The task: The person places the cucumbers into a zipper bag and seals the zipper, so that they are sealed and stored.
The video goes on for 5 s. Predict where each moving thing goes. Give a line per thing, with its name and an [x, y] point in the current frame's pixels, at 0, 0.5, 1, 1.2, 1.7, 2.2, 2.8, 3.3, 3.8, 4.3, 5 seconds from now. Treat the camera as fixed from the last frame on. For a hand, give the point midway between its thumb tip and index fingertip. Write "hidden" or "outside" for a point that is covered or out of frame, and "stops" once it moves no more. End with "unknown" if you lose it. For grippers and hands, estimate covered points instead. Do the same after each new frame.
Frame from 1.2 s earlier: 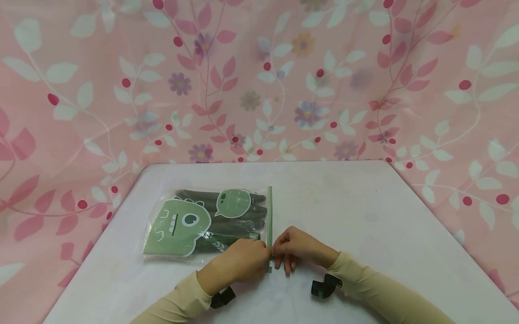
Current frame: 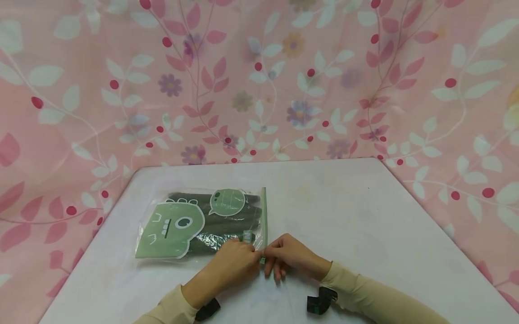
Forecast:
right hand: [260, 262] [261, 260] [262, 251] [262, 248] [262, 244] [262, 238] [262, 233] [262, 228] [262, 224] [262, 221] [262, 217]

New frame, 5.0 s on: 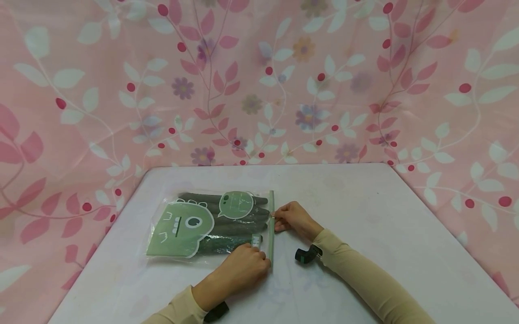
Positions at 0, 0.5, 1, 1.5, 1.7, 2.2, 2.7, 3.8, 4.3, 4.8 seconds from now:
right hand: [270, 218] [269, 214] [269, 211] [269, 209] [269, 207] [269, 206] [269, 202] [270, 199] [270, 195] [270, 194]

